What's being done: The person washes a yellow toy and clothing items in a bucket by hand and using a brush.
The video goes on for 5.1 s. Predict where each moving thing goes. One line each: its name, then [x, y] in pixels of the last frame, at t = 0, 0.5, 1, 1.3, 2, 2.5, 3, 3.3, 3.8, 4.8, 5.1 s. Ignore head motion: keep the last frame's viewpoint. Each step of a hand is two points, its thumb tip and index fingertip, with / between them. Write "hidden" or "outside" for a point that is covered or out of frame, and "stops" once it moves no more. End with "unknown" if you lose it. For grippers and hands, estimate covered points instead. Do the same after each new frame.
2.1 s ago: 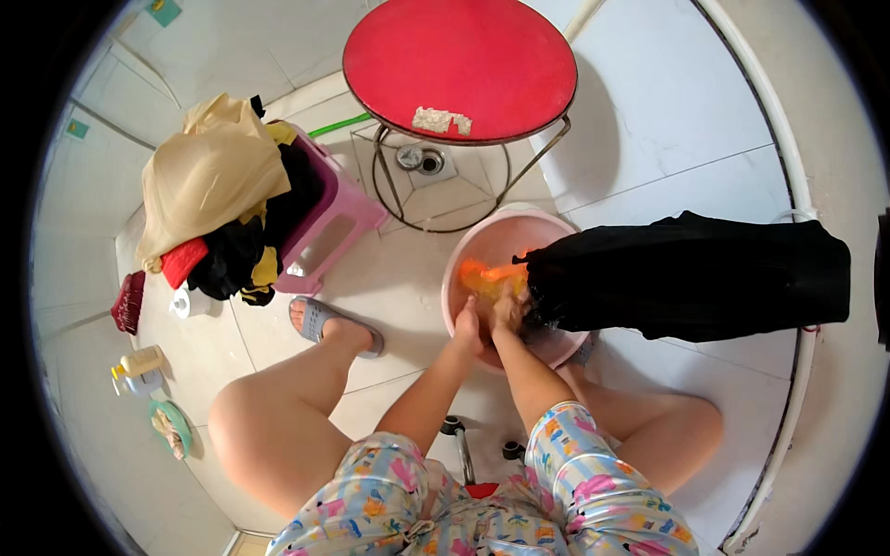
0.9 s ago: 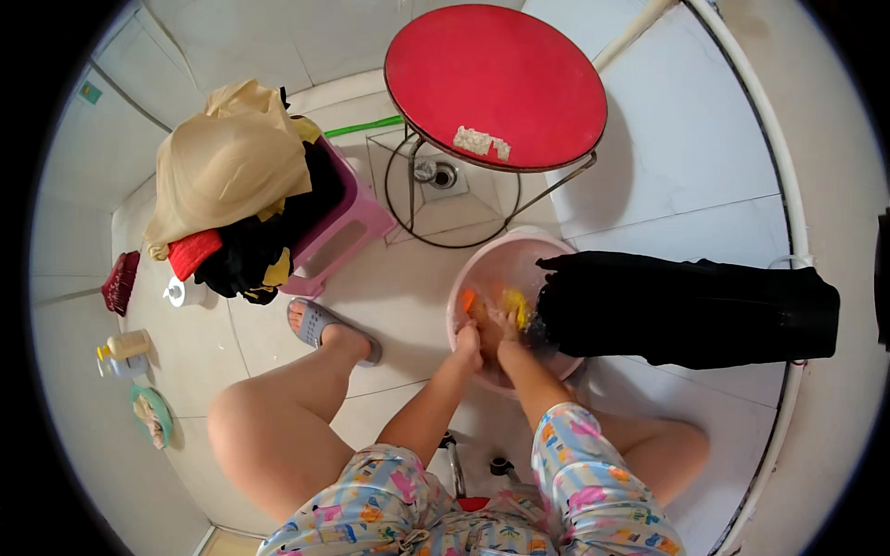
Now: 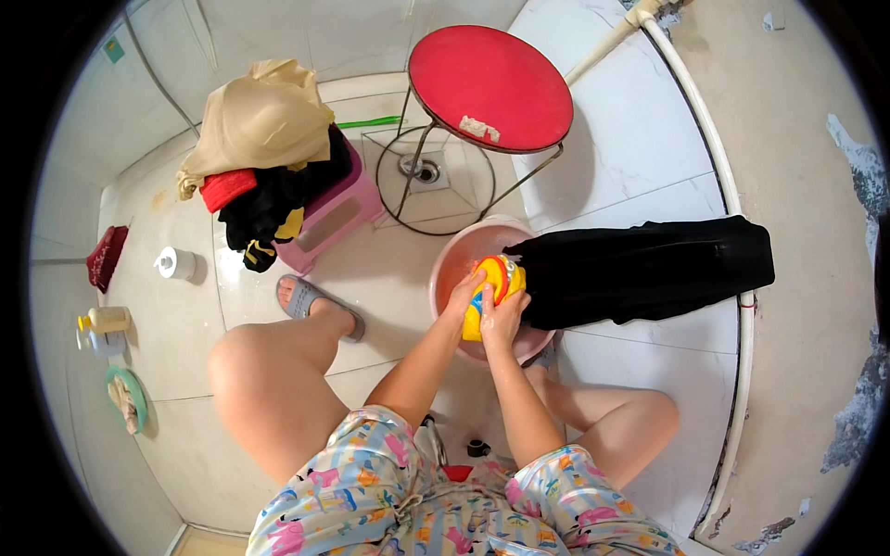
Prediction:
yellow toy with orange strap: [492, 289] [463, 286] [484, 270] [471, 259] [448, 280] [477, 281] [469, 316] [473, 277] [472, 309] [476, 327] [477, 321]
pink scrub brush: hidden hidden hidden hidden [461, 292] [466, 287] [484, 302] [468, 298] [503, 298] hidden hidden
left hand: [479, 263]/[492, 269] [466, 286]/[449, 278] [494, 272]/[484, 262] [483, 258]/[471, 236] [464, 290]/[468, 288] [458, 277]/[482, 281] [456, 302]/[461, 305] [460, 281]/[474, 283] [467, 307]/[461, 307] [455, 290]/[471, 292] [457, 285]/[471, 287]
right hand: [485, 282]/[519, 280] [483, 302]/[488, 293] [501, 306]/[508, 305] [447, 319]/[447, 309] [474, 292]/[481, 282] [470, 295]/[472, 273] [480, 301]/[479, 288] [468, 300]/[470, 282] [493, 301]/[503, 287] [473, 304]/[472, 292] [486, 300]/[488, 293]

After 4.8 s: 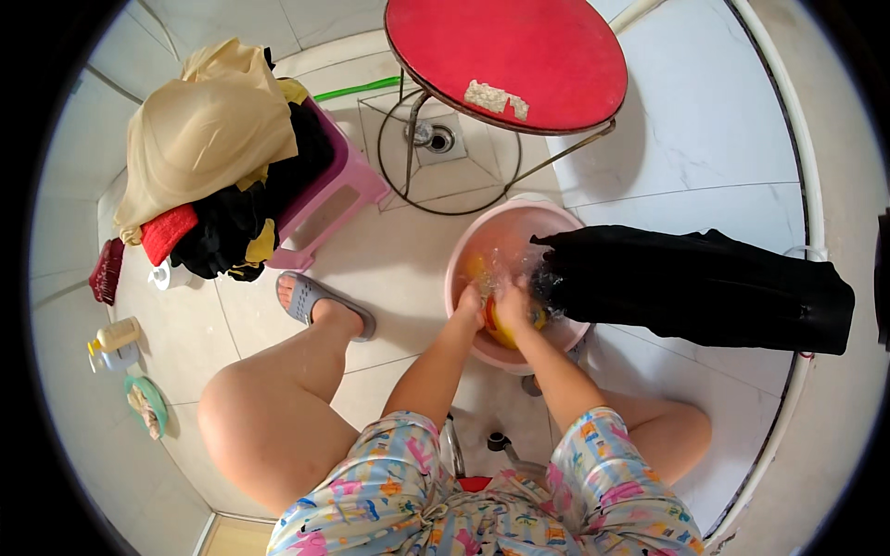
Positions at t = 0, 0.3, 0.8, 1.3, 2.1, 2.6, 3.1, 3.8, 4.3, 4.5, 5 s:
yellow toy with orange strap: [495, 317] [497, 310] [493, 319] [499, 299] [525, 283] [517, 292] [507, 291] [510, 285] [504, 285] [514, 288] [501, 300]
pink scrub brush: hidden hidden hidden hidden hidden [513, 292] [525, 278] [518, 264] [525, 273] [487, 283] [526, 277]
left hand: [472, 275]/[490, 276] [474, 270]/[490, 271] [472, 275]/[485, 278] [480, 269]/[499, 270] [488, 281]/[498, 284] [492, 272]/[506, 276] [491, 284]/[494, 288] [480, 274]/[493, 272] [480, 272]/[486, 278] [466, 273]/[485, 271] [498, 285]/[500, 290]
right hand: [492, 292]/[491, 277] [507, 287]/[509, 277] [494, 287]/[497, 277] [509, 294]/[518, 278] [510, 288]/[524, 270] [510, 278]/[517, 272] [517, 274]/[530, 259] [510, 272]/[513, 250] [513, 280]/[521, 262] [488, 286]/[491, 269] [515, 281]/[529, 263]

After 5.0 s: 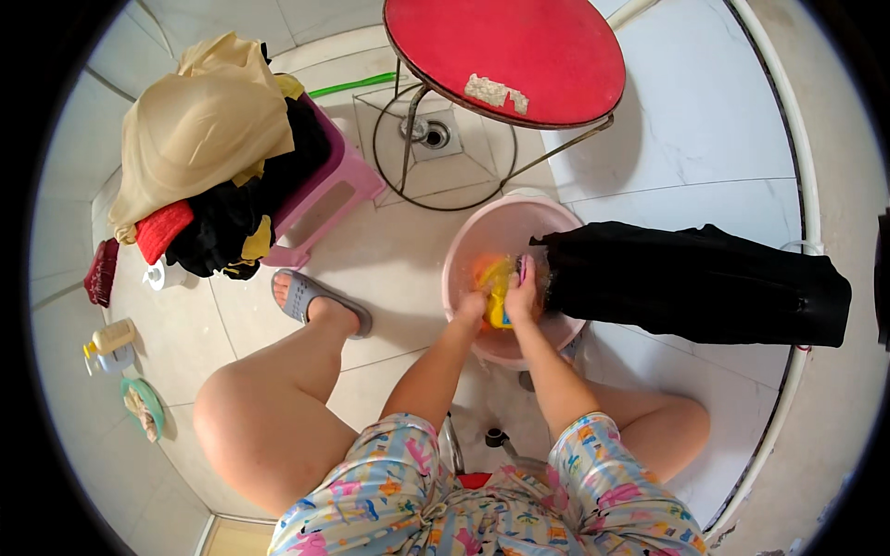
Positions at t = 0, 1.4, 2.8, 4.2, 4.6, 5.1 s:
yellow toy with orange strap: [496, 293] [494, 285] [498, 284] [485, 286] [499, 281] [474, 307]
pink scrub brush: [521, 270] [523, 267] hidden [527, 237] stops
left hand: [494, 278]/[495, 283] [481, 270]/[489, 274] [489, 259]/[499, 264] [482, 268]/[491, 266] [488, 274]/[483, 280] [481, 271]/[496, 277]
right hand: [510, 274]/[524, 255] [502, 280]/[510, 260] [504, 256]/[508, 258] [485, 264]/[493, 268] [510, 275]/[513, 276] [452, 307]/[457, 302]

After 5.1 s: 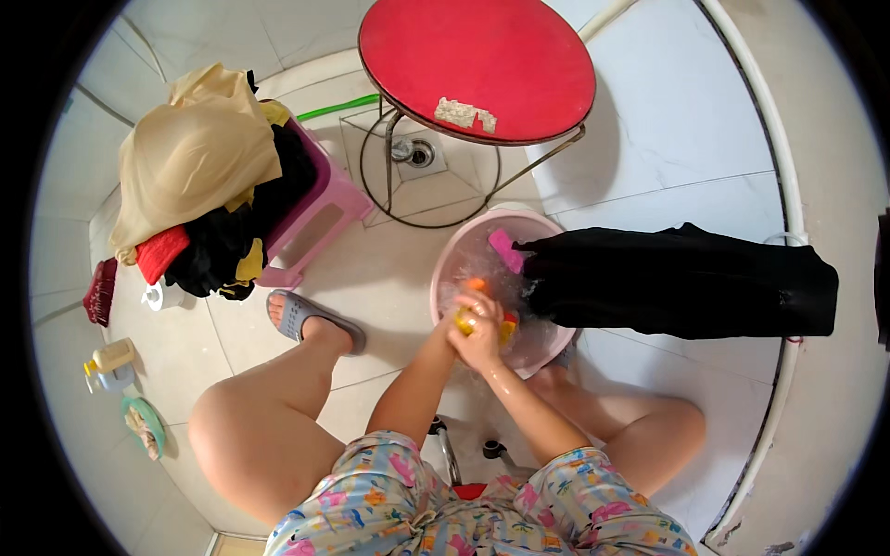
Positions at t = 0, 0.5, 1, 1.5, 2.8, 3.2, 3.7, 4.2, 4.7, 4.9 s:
yellow toy with orange strap: [481, 318] [512, 291] [519, 285] [486, 308] [501, 283] [496, 274] [481, 291] [499, 321] [521, 308] [512, 297]
long black garment: [677, 282] [677, 282] [677, 282] [677, 282] [712, 305] [693, 287] stops
left hand: [488, 283]/[503, 289] [500, 275]/[514, 278] [512, 280]/[501, 277] [480, 286]/[493, 293] [508, 300]/[507, 297] [473, 299]/[476, 291] [482, 294]/[496, 296] [498, 297]/[511, 299] [511, 295]/[514, 293] [504, 295]/[500, 288]
right hand: [460, 318]/[465, 313] [502, 290]/[515, 280] [532, 287]/[525, 289] [489, 304]/[499, 295] [747, 312]/[787, 300] [497, 296]/[513, 272] [486, 297]/[492, 296] [483, 341]/[496, 335] [535, 297]/[536, 296] [528, 295]/[537, 295]

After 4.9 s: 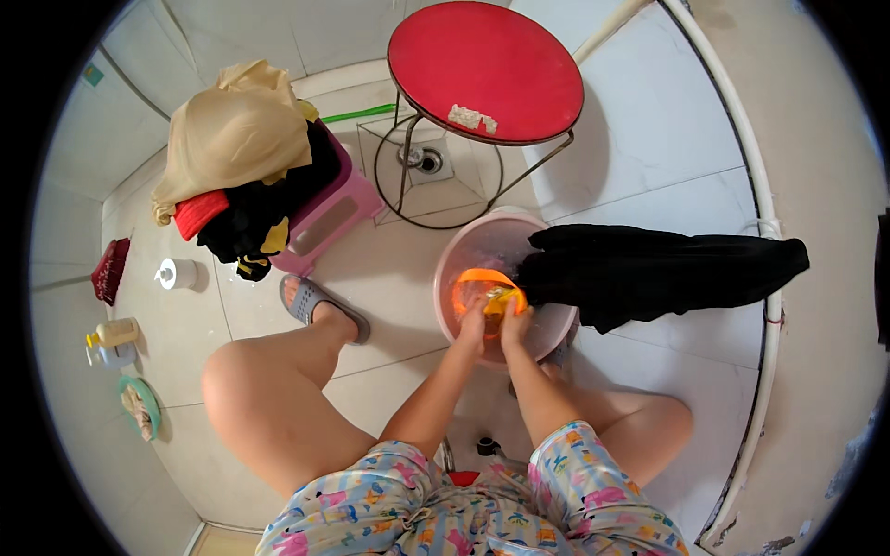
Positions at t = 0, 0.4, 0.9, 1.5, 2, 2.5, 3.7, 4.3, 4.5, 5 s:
yellow toy with orange strap: [492, 297] [483, 302] [521, 298] [485, 298] [494, 307] [489, 295] [475, 291] [475, 318] [477, 323] [497, 287]
left hand: [484, 293]/[481, 289] [478, 291]/[480, 286] [497, 279]/[506, 280] [476, 308]/[467, 306] [490, 302]/[492, 296] [479, 317]/[471, 289] [480, 293]/[469, 286] [468, 283]/[493, 287] [473, 287]/[494, 291] [473, 292]/[463, 286]
right hand: [508, 296]/[517, 297] [495, 300]/[499, 297] [548, 284]/[544, 285] [498, 300]/[519, 291] [504, 303]/[512, 293] [495, 311]/[513, 305] [494, 295]/[502, 290] [465, 332]/[477, 323] [464, 332]/[476, 327] [505, 281]/[516, 281]

